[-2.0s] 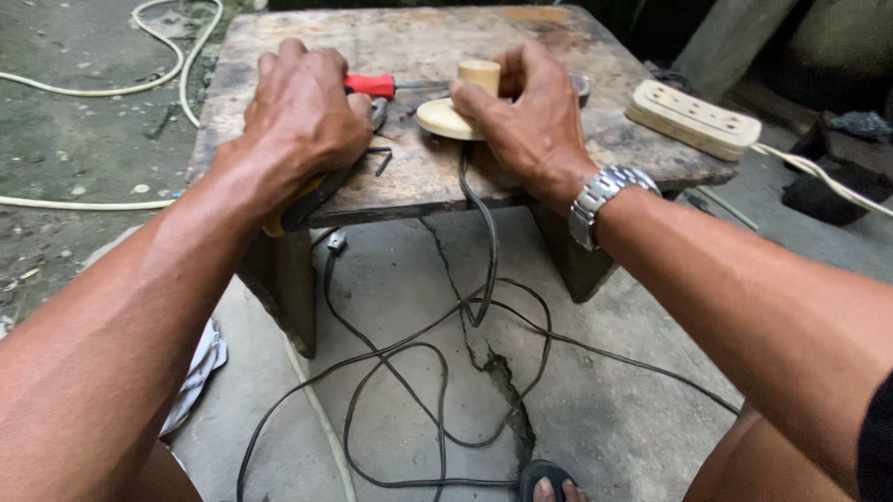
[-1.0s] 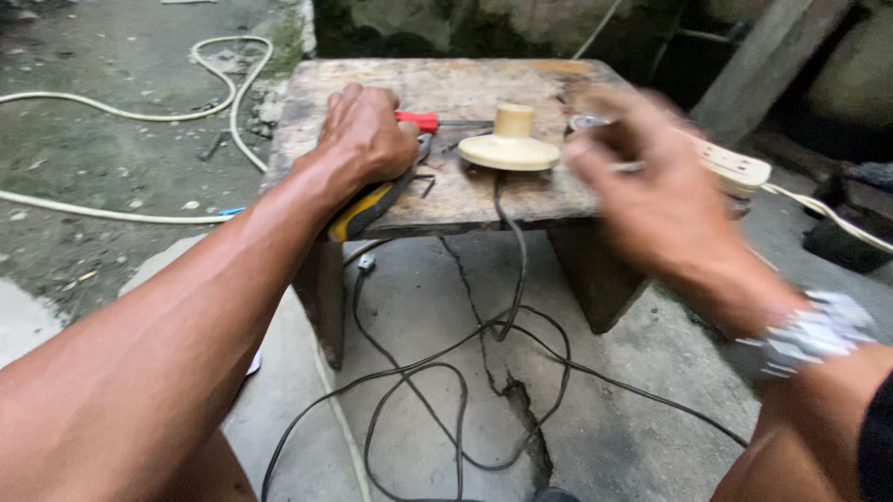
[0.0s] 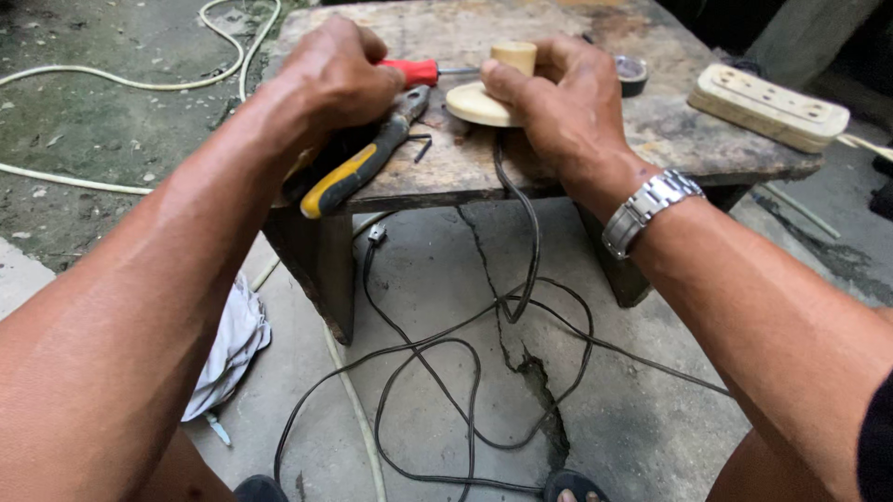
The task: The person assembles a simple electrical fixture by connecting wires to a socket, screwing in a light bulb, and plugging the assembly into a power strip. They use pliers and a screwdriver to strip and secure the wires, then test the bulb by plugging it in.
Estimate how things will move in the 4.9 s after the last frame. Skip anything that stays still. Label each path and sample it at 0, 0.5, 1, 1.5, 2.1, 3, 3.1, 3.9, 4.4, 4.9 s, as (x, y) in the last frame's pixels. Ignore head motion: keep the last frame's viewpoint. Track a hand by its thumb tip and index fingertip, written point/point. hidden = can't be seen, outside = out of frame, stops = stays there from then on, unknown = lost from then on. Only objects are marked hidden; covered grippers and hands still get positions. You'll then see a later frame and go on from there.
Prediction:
cream round lamp socket: (502, 92) (495, 91) (509, 82) (513, 80) (524, 86) (514, 85) (518, 84) (521, 90) stops
left hand: (384, 90)/(382, 56) (369, 80)/(381, 54) (348, 50)/(350, 49) (352, 23)/(347, 18) (387, 36)/(397, 61) (473, 162)/(464, 198) (467, 183)/(471, 212) (426, 342)/(430, 318) (433, 342)/(424, 320) (424, 344)/(425, 314)
right hand: (493, 72)/(512, 52) (488, 71)/(502, 53) (502, 65)/(528, 43) (499, 63)/(529, 54) (526, 77)/(532, 62) (527, 63)/(557, 38) (529, 64)/(561, 46) (502, 89)/(589, 26) (506, 110)/(570, 62) (514, 194)/(529, 181)

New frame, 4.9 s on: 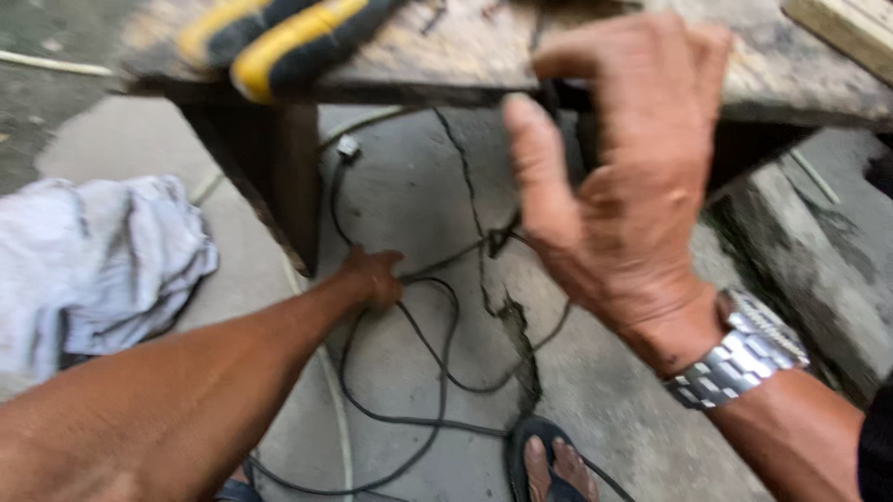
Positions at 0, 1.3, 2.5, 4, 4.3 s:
white plug with black cord: (347, 148) (304, 235) (362, 168) outside outside
left hand: (391, 289)/(394, 255) (373, 289)/(371, 303) (352, 274)/(370, 289) outside (417, 0)/outside
right hand: (529, 103)/(555, 84) (384, 284)/(390, 272) (542, 291)/(528, 284) outside/(617, 2) (561, 27)/outside

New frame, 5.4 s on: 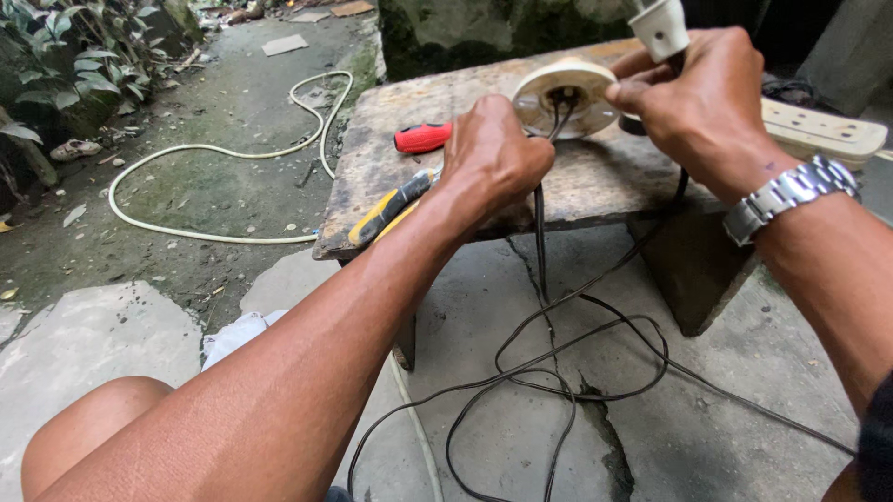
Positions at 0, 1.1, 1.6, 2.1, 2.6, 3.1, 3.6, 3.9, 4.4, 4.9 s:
cream round lamp socket: (567, 100) (571, 152) (560, 159) (557, 176) stops
white plug with black cord: (659, 28) (626, 91) (610, 92) (693, 69) (663, 81) (601, 81) (602, 79) (559, 77) (531, 80) (526, 84)
white LED light bulb: hidden hidden hidden hidden hidden hidden hidden hidden (741, 151) (675, 136)
left hand: (518, 156)/(516, 150) (523, 195)/(516, 199) (515, 185)/(500, 187) (496, 160)/(497, 182) (642, 187)/(651, 160) (601, 161)/(597, 169) (589, 166)/(592, 171) (567, 152)/(557, 155) (542, 151)/(539, 153) (538, 154)/(532, 159)
right hand: (622, 89)/(623, 78) (576, 155)/(600, 133) (560, 162)/(585, 145) (672, 53)/(638, 121) (658, 76)/(597, 110) (767, 128)/(811, 85) (670, 225)/(681, 173) (654, 201)/(641, 209) (641, 222)/(648, 218) (650, 170)/(693, 95)

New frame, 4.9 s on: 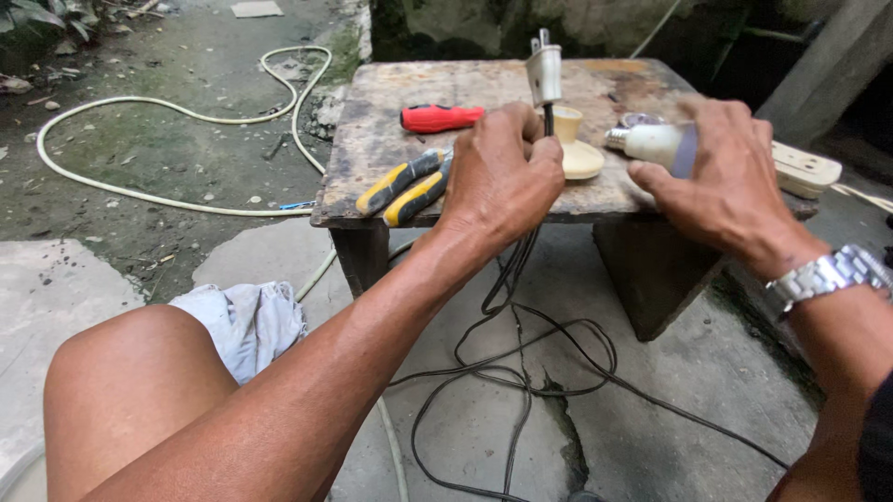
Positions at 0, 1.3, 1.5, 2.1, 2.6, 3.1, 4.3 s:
cream round lamp socket: (572, 151) hidden hidden (548, 134) (540, 152) (545, 141) (546, 142)
white plug with black cord: (544, 72) (701, 71) (714, 78) (671, 99) (658, 92) (654, 82) (635, 89)
white LED light bulb: (663, 146) (643, 82) (624, 78) (542, 11) (562, 49) (567, 40) (570, 52)
left hand: (546, 142)/(538, 148) (610, 38)/(646, 98) (596, 41)/(602, 85) (549, 0)/outside (570, 45)/outside (614, 17)/outside (623, 7)/outside
right hand: (638, 175)/(683, 110) (659, 105)/(627, 83) (668, 100)/(649, 85) (530, 136)/(576, 135) (525, 153)/(569, 135) (529, 141)/(573, 126) (539, 137)/(568, 125)

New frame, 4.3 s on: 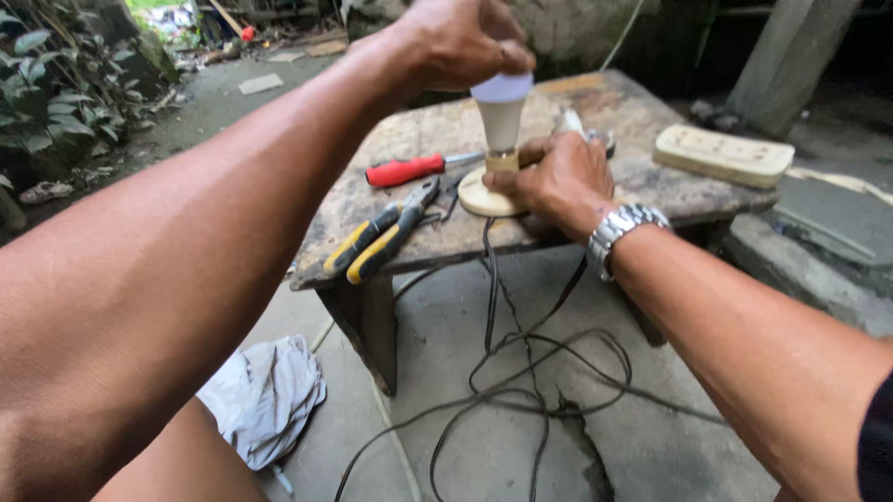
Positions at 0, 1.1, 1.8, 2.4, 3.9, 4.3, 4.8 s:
cream round lamp socket: (497, 187) (495, 187) (507, 173) (516, 171) (518, 171) (517, 167) (509, 113)
white plug with black cord: (569, 125) (567, 131) (582, 117) (594, 111) (590, 115) (597, 113) (599, 49)
white LED light bulb: (501, 106) (495, 101) (519, 96) (532, 85) (534, 90) (533, 78) (530, 58)
red-handled screwdriver: (421, 167) (421, 167) (421, 167) (421, 167) (421, 167) (430, 161) (382, 188)
left hand: (535, 63)/(515, 39) (542, 50)/(489, 70) (555, 57)/(505, 62) (590, 55)/(556, 48) (554, 44)/(524, 61) (435, 166)/(417, 170) (411, 158)/(389, 163)
right hand: (490, 183)/(519, 165) (487, 190)/(517, 166) (504, 170)/(532, 157) (513, 173)/(544, 157) (512, 172)/(540, 159) (515, 161)/(540, 146) (517, 96)/(536, 88)

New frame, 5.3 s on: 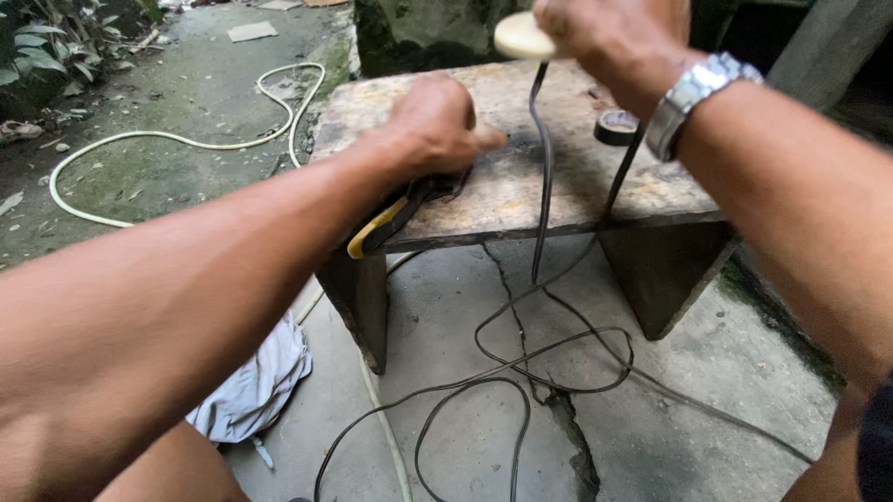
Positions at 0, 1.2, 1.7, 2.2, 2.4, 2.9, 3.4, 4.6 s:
cream round lamp socket: (534, 33) (495, 135) (505, 127) stops
white plug with black cord: hidden (572, 73) (578, 70) (581, 68) (606, 68) (638, 57) (696, 38) (708, 134)
left hand: (497, 141)/(461, 139) (482, 13)/(470, 27) unknown
right hand: (553, 11)/(569, 34) (496, 131)/(532, 116) (500, 125)/(525, 108) (505, 128)/(533, 108) (527, 120)/(556, 95) (614, 15)/(604, 40) (784, 72)/(772, 56) (733, 110)/(742, 102)

